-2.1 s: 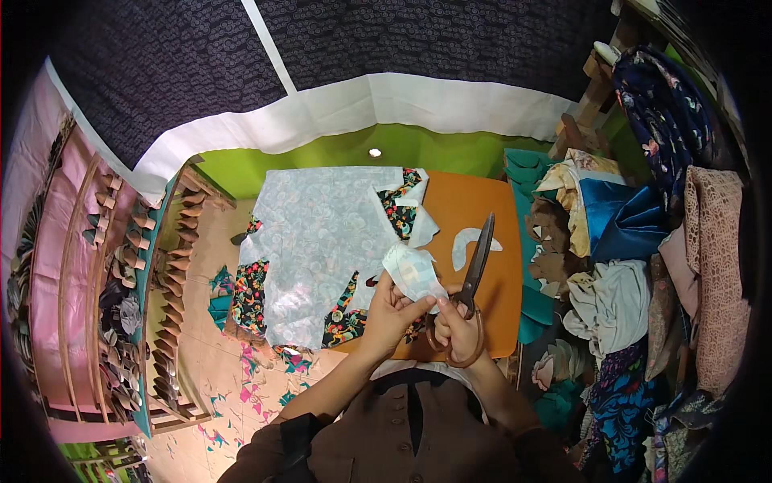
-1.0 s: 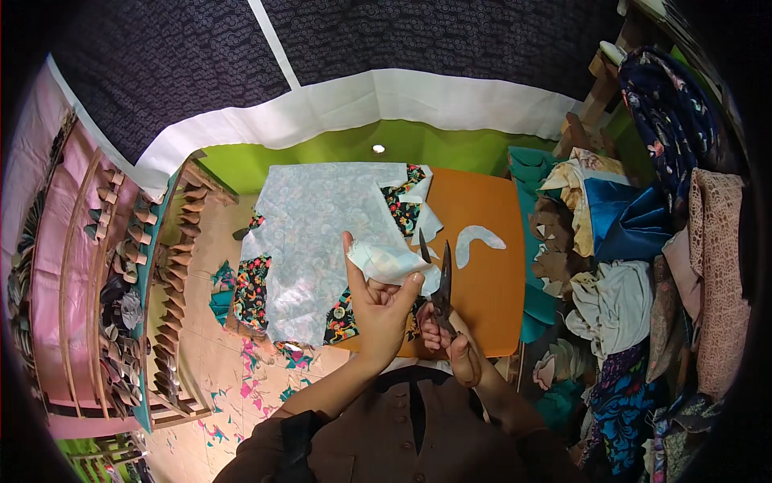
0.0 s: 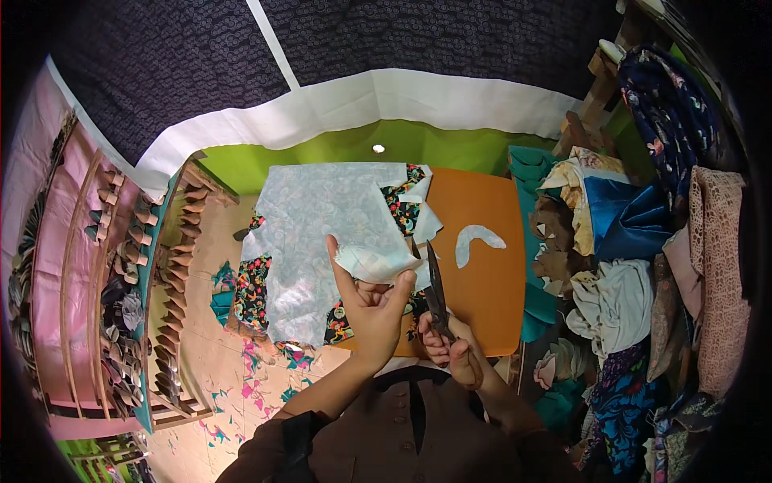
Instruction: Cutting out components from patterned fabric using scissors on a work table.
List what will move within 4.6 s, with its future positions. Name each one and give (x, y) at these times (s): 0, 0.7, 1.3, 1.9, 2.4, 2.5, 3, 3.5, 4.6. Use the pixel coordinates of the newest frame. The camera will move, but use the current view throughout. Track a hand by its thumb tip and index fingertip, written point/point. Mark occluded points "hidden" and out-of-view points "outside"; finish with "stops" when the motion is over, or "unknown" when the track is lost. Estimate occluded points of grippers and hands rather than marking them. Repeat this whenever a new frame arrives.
large metal scissors: (439, 310) (442, 309) (445, 310) (447, 307) (450, 310) (451, 310) (451, 313) (454, 317) (451, 323)
small pale fabric piece: (380, 264) (402, 264) (399, 260) (401, 257) (406, 259) (407, 258) (406, 261) (411, 264) (413, 270)
left hand: (409, 275)/(331, 240) (417, 274)/(336, 238) (416, 272)/(332, 234) (423, 283)/(344, 218) (426, 288)/(352, 219) (425, 289)/(351, 221) (430, 292)/(348, 221) (433, 301)/(356, 222) (423, 312)/(361, 224)
right hand: (461, 336)/(422, 330) (457, 336)/(426, 325) (457, 337)/(432, 334) (466, 341)/(441, 333) (468, 342)/(443, 333) (470, 340)/(445, 334) (465, 334)/(446, 337) (478, 349)/(447, 340) (472, 351)/(446, 346)

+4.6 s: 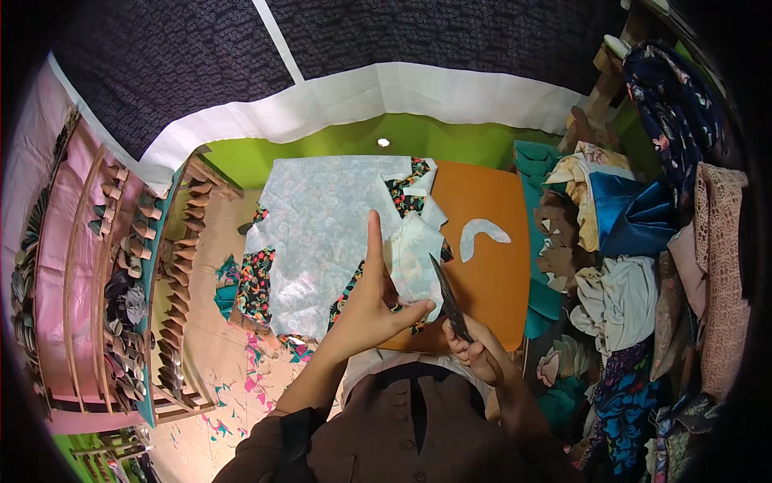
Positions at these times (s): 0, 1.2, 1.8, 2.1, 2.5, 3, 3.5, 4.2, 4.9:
small pale fabric piece: (416, 262) (425, 269) (427, 269) (428, 269) (427, 267) (430, 271) (437, 275) (436, 277) (422, 278)
left hand: (426, 304)/(364, 215) (436, 286)/(355, 221) (437, 287)/(351, 223) (437, 286)/(354, 223) (438, 285)/(350, 220) (441, 286)/(355, 222) (448, 290)/(360, 223) (450, 294)/(359, 226) (430, 285)/(397, 252)
right hand: (475, 345)/(450, 340) (471, 325)/(435, 330) (486, 333)/(436, 332) (479, 325)/(433, 329) (488, 333)/(438, 327) (478, 330)/(439, 331) (456, 315)/(441, 328) (480, 332)/(447, 332) (477, 328)/(447, 335)

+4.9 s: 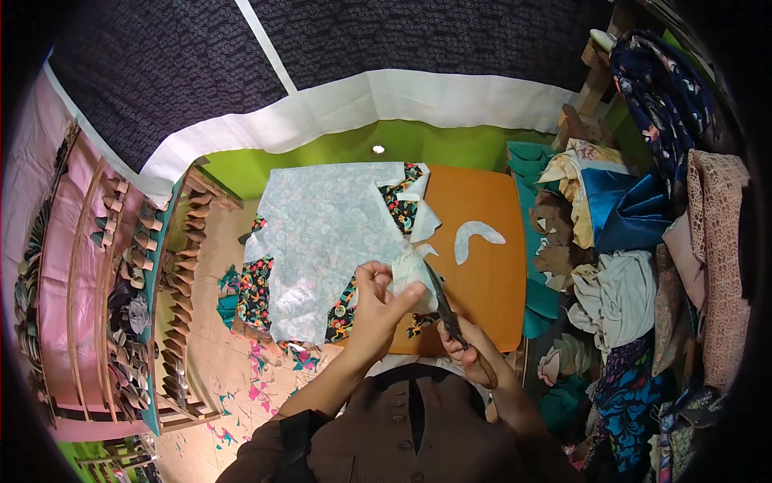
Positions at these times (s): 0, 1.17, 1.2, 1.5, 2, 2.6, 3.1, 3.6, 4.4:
large metal scissors: (449, 319) (443, 316) (442, 316) (443, 316) (439, 319) (443, 316) (449, 304) (449, 287) (445, 305)
small pale fabric piece: (413, 280) (413, 280) (413, 280) (412, 280) (407, 285) (411, 286) (419, 278) (419, 257) (413, 274)
left hand: (420, 286)/(388, 255) (424, 289)/(415, 285) (424, 289)/(415, 285) (424, 288)/(418, 281) (409, 296)/(407, 285) (412, 294)/(410, 284) (416, 266)/(416, 270) (407, 251)/(409, 270) (397, 270)/(405, 269)
right hand: (468, 328)/(441, 336) (463, 348)/(428, 335) (464, 347)/(428, 336) (463, 342)/(428, 331) (446, 344)/(437, 334) (463, 341)/(443, 340) (469, 322)/(441, 313) (471, 302)/(442, 306) (457, 324)/(432, 296)

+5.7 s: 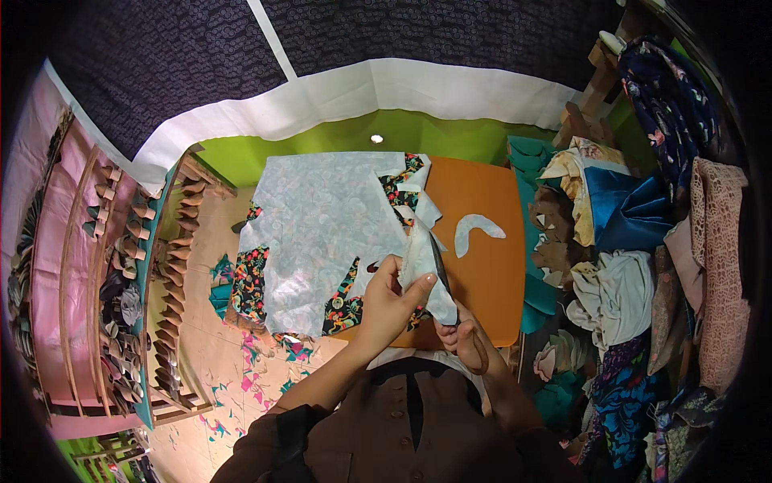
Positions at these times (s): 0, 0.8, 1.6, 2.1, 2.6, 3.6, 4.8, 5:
left hand: (432, 274)/(419, 273) (425, 265)/(419, 265) (405, 268)/(398, 260) (422, 276)/(407, 260) (418, 272)/(405, 261) (419, 272)/(405, 262) (421, 278)/(411, 271) (424, 279)/(412, 271)
right hand: (471, 322)/(429, 309) (461, 325)/(434, 316) (455, 340)/(427, 315) (456, 336)/(434, 303) (457, 332)/(432, 311) (467, 333)/(430, 308) stops

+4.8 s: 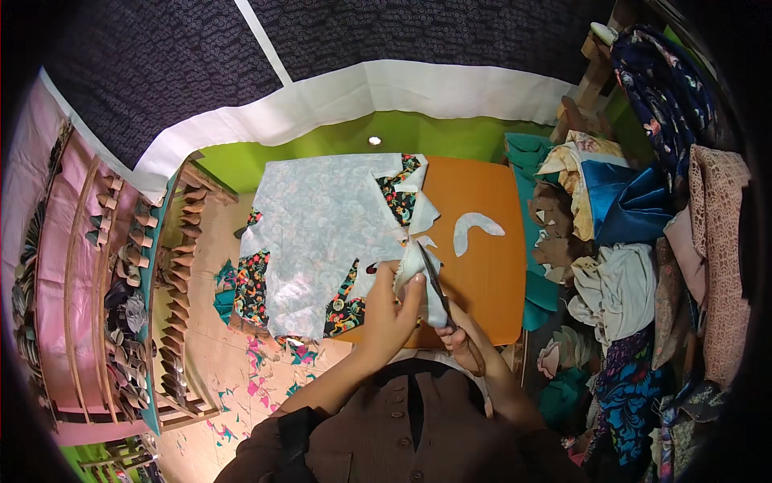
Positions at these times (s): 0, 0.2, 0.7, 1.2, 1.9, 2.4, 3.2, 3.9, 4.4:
left hand: (418, 277)/(408, 271) (420, 278)/(409, 271) (420, 276)/(416, 278) (418, 284)/(413, 276) (401, 280)/(393, 279) (417, 287)/(400, 280) (424, 289)/(415, 267) (426, 295)/(419, 271) (423, 279)/(415, 269)
right hand: (460, 332)/(432, 305) (462, 327)/(429, 315) (454, 332)/(428, 311) (456, 331)/(429, 316) (458, 332)/(431, 328) (460, 335)/(433, 330) (471, 328)/(444, 335) (472, 325)/(453, 343) (467, 331)/(444, 337)

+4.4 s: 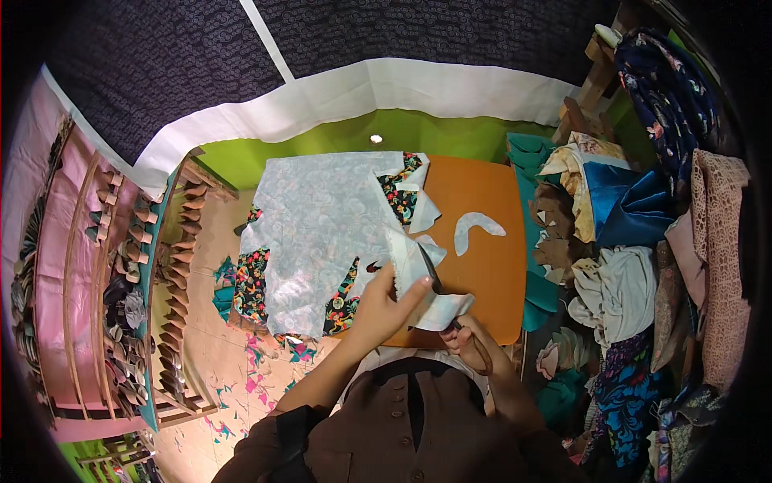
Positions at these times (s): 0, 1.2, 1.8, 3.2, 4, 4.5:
large metal scissors: (445, 304) (447, 305) (448, 303) (446, 304) (447, 296) (478, 267)
small pale fabric piece: (415, 272) (415, 265) (416, 267) (413, 271) (397, 263) (404, 263)
right hand: (468, 331)/(445, 336) (456, 328)/(432, 330) (461, 336)/(428, 325) (455, 340)/(424, 329) (482, 305)/(430, 319) (485, 266)/(459, 276)

